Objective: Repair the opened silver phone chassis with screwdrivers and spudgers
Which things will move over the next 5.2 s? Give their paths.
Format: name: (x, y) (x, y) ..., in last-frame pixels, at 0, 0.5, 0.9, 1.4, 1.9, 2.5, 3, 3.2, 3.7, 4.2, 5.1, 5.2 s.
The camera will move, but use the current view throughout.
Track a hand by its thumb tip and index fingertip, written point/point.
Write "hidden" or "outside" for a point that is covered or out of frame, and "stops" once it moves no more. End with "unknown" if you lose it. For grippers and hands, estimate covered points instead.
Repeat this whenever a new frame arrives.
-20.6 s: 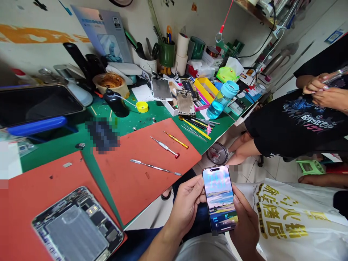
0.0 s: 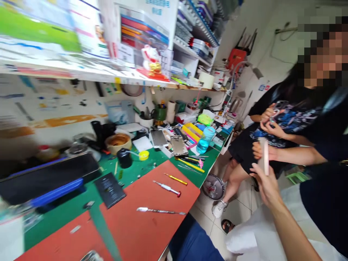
opened silver phone chassis: (91, 257) (91, 257) (91, 257) (91, 257) outside outside outside outside outside outside outside outside
right hand: (252, 165)/(257, 162) (207, 198)/(208, 195) (182, 247)/(189, 241) outside outside outside outside outside outside outside (165, 210)/(170, 210) (180, 186)/(183, 186)

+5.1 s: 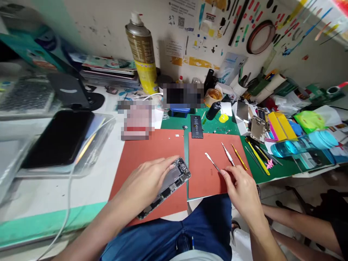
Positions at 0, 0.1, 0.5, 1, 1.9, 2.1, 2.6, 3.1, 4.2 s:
opened silver phone chassis: (165, 187) (170, 180) (167, 182) (160, 186) stops
silver metal tweezers: hidden hidden hidden (250, 181) (202, 169) stops
left hand: (171, 163)/(179, 159) (176, 170)/(177, 160) (178, 186)/(178, 164) (159, 195)/(175, 182) (165, 198)/(177, 192) (164, 199)/(178, 191) stops
right hand: (224, 170)/(224, 172) (242, 164)/(242, 166) (256, 160)/(256, 160) (248, 179)/(247, 171) (196, 168)/(201, 170) (194, 170)/(199, 170) stops

